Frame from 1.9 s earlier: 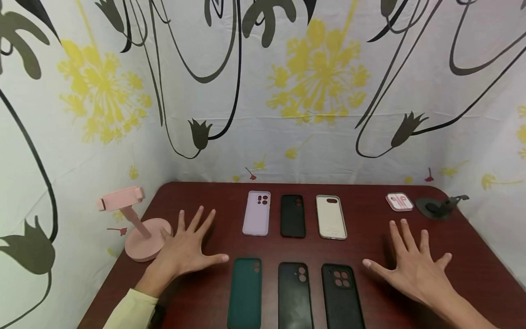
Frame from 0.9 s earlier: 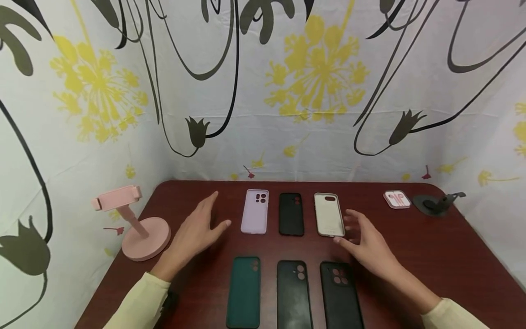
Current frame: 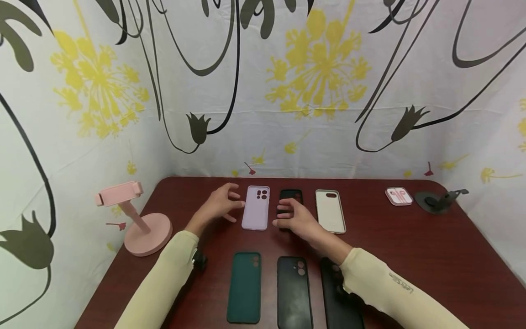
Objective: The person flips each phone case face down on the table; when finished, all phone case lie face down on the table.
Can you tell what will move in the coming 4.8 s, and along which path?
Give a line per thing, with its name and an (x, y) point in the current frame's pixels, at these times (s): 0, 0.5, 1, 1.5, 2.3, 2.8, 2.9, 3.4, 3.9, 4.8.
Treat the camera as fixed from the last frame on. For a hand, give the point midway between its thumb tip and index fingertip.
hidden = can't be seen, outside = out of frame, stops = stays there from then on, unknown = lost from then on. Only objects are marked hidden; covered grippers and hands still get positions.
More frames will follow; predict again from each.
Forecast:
left hand: (246, 194) (253, 196) (255, 195) (255, 193) (265, 195) (266, 202) (267, 202) (262, 199) (253, 197) (249, 201)
right hand: (283, 211) (270, 209) (267, 207) (268, 204) (265, 196) (270, 196) (271, 197) (271, 197) (273, 203) (264, 212)

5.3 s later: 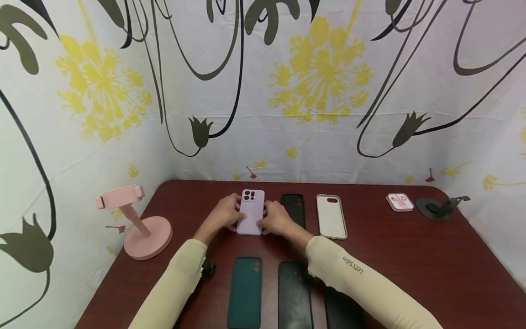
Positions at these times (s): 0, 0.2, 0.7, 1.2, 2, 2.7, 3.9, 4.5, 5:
left hand: (249, 207) (248, 207) (251, 201) (283, 198) (291, 210) (291, 206) (293, 207) (301, 213) (300, 212)
right hand: (263, 217) (263, 217) (273, 214) (301, 206) (300, 215) (301, 212) (300, 209) stops

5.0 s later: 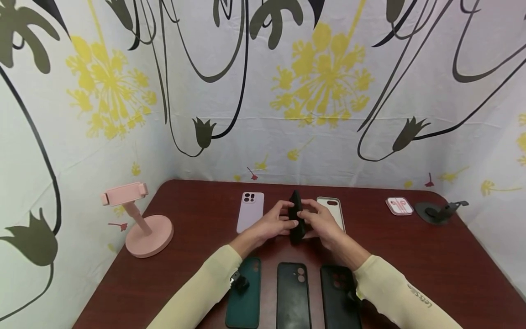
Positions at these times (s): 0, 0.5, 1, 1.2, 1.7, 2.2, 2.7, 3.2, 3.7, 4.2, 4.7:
left hand: (301, 213) (295, 211) (288, 206) (288, 206) (289, 206) (288, 210) (288, 210) (291, 206) (316, 202) (325, 205) (328, 208)
right hand: (303, 207) (305, 207) (305, 211) (306, 213) (302, 218) (303, 217) (304, 215) (311, 211) (332, 206) (345, 211) (344, 212)

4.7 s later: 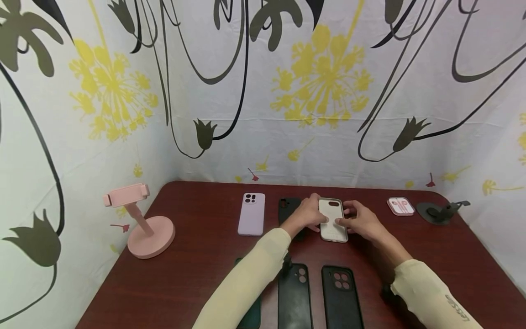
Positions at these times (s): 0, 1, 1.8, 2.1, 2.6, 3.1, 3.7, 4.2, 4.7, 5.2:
left hand: (329, 209) (326, 200) (329, 197) (332, 199) (331, 206) (333, 207) (332, 205) (329, 206) (327, 208) (325, 210)

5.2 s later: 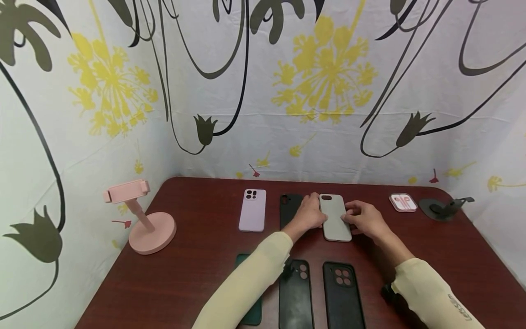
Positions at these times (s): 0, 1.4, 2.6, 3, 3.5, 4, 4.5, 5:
black phone case with cartoon print: (344, 296) (344, 296) (344, 296) (344, 297) (347, 298) (355, 298) (354, 297) (350, 296)
left hand: (327, 207) (339, 212) (357, 287) (357, 286) (350, 280) stops
right hand: (348, 212) (353, 219) (363, 279) (362, 282) (364, 280) (375, 276) (372, 275) (366, 278)

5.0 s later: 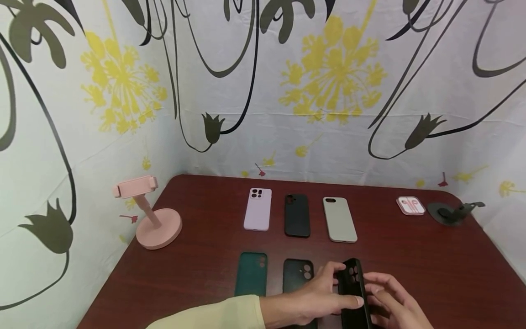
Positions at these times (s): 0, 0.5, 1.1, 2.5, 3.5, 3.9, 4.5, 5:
black phone case with cartoon print: (355, 298) (350, 296) (343, 295) (356, 291) (360, 291) stops
left hand: (357, 281) (353, 282) (346, 276) (346, 273) (351, 272) (351, 275) (352, 273) (356, 269)
right hand: (371, 280) (362, 287) (354, 296) (370, 276) (372, 278) (371, 281) (372, 283) (375, 274)

